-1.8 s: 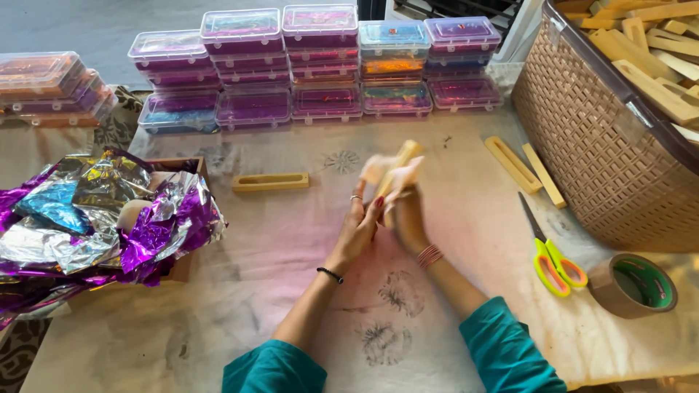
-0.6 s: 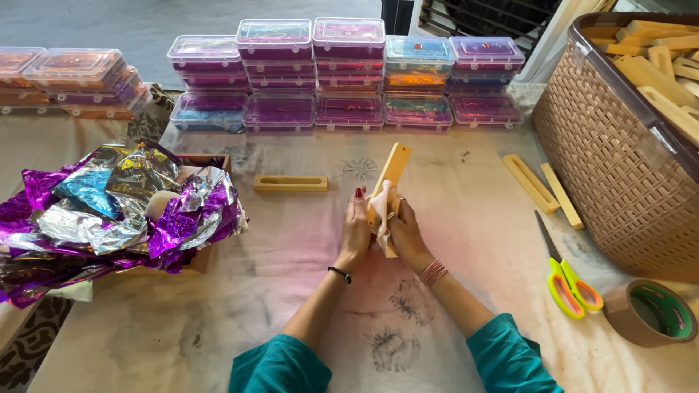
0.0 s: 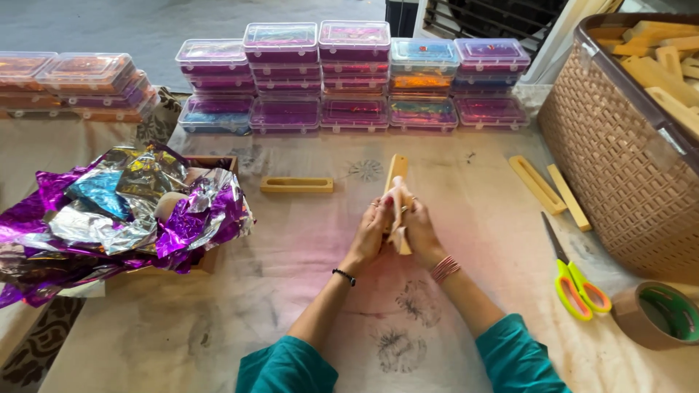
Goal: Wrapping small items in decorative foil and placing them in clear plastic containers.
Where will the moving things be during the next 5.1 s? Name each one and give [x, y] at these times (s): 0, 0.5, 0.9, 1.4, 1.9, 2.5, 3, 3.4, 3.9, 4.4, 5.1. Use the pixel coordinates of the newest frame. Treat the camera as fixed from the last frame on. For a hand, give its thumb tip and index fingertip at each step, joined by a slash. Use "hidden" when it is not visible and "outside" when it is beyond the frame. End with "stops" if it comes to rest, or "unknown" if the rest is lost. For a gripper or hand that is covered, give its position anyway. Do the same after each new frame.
slotted wooden holder: [394, 199] [391, 201] [421, 218] [376, 190] [455, 180] [436, 169] stops
slotted wooden holder: [297, 184] [297, 184] [297, 184] [297, 184] [297, 184] [376, 202] [383, 203] [380, 202] [381, 204] [379, 204] [386, 186]
pale pink cloth: [398, 210] [393, 212] [447, 199] [379, 234] [464, 193] [402, 188] [408, 193] [406, 190] [400, 193] [400, 196] [411, 175]
left hand: [384, 200]/[396, 200] [377, 199]/[388, 213] [411, 224]/[420, 224] [361, 193]/[364, 185] [294, 201]/[269, 175] [373, 214]/[359, 200] [380, 217]/[367, 202] [378, 217]/[365, 204] [379, 219]/[367, 203] [379, 217]/[367, 202] [375, 197]/[373, 199]
right hand: [404, 201]/[394, 194] [396, 205]/[388, 197] [453, 188]/[441, 184] [380, 219]/[374, 208] [467, 186]/[471, 186] [399, 205]/[408, 183] [405, 206]/[410, 194] [400, 202]/[403, 191] [405, 204]/[402, 192] [403, 206]/[400, 192] [409, 191]/[411, 176]

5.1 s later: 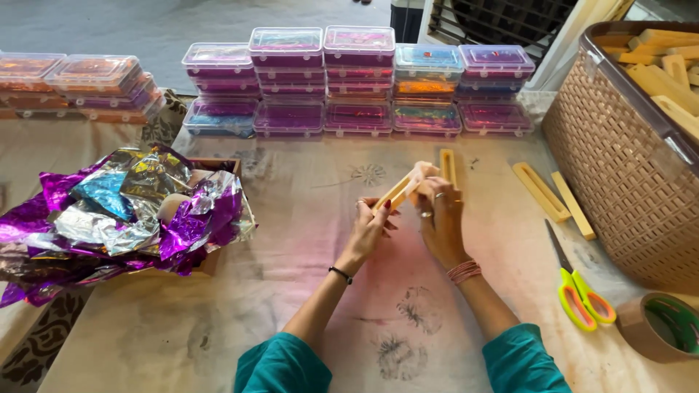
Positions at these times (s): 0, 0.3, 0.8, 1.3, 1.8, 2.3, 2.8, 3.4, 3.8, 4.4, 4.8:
slotted wooden holder: [398, 192] [391, 188] [392, 187] [401, 194] [409, 207] [389, 192] [381, 194] [386, 195] [412, 205] [378, 193] [399, 205]
pale pink cloth: [423, 181] [380, 194] [369, 206] [381, 203] [439, 178] [367, 206] [360, 211] [371, 205] [438, 199] [369, 207] [417, 186]
left hand: [385, 202]/[382, 204] [371, 204]/[381, 201] [365, 195]/[385, 195] [369, 196]/[390, 200] [381, 203]/[389, 214] [366, 199]/[383, 196] [358, 201]/[378, 200] [366, 195]/[381, 198] [384, 209]/[399, 214] [367, 195]/[381, 202] [380, 200]/[392, 209]
right hand: [420, 197]/[422, 182] [386, 223]/[379, 195] [378, 224]/[367, 196] [382, 224]/[382, 195] [440, 191]/[443, 176] [377, 232]/[370, 200] [370, 236]/[360, 203] [378, 225]/[372, 194] [438, 185]/[436, 179] [372, 231]/[378, 207] [422, 197]/[420, 179]

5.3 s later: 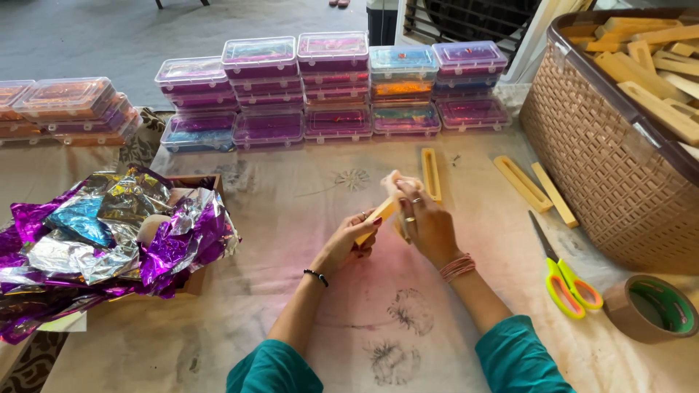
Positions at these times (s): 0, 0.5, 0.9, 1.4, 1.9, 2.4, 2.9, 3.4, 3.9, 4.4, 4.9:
slotted wooden holder: [382, 213] [375, 207] [376, 208] [369, 200] [372, 199] [373, 201] [373, 203] [383, 210] [379, 213] [382, 216] [341, 199]
pale pink cloth: [401, 191] [383, 191] [388, 186] [368, 200] [373, 214] [368, 222] [373, 218] [412, 191] [388, 202] [395, 197] [362, 229]
left hand: [378, 218]/[385, 216] [373, 216]/[378, 210] [368, 216]/[379, 208] [353, 202]/[370, 208] [357, 201]/[371, 208] [355, 205]/[368, 211] [359, 203]/[371, 210] [367, 213]/[381, 221] [369, 212]/[377, 231] [371, 216]/[378, 231] [337, 196]/[358, 207]
right hand: [397, 204]/[397, 188] [383, 216]/[378, 187] [389, 212]/[394, 180] [383, 217]/[377, 193] [386, 225]/[371, 211] [371, 230]/[360, 220] [379, 230]/[371, 219] [423, 194]/[419, 180] [391, 220]/[390, 189] [393, 214]/[396, 185] [367, 246]/[358, 221]

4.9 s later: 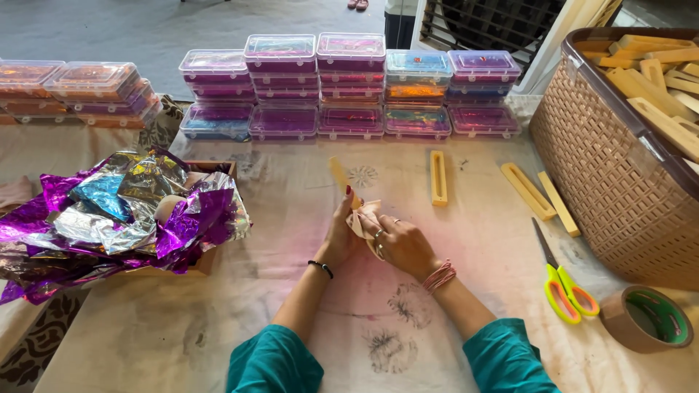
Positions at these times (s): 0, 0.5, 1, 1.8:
slotted wooden holder: [347, 193] [354, 196] [358, 217] [340, 220]
pale pink cloth: [366, 222] [431, 190] [424, 202] [396, 215]
left hand: [344, 190]/[363, 203] [364, 196]/[369, 193] [345, 197]/[362, 191] [345, 205]/[336, 193]
right hand: [370, 239]/[362, 214] [425, 207]/[433, 187] [417, 208]/[426, 199] [406, 230]/[399, 213]

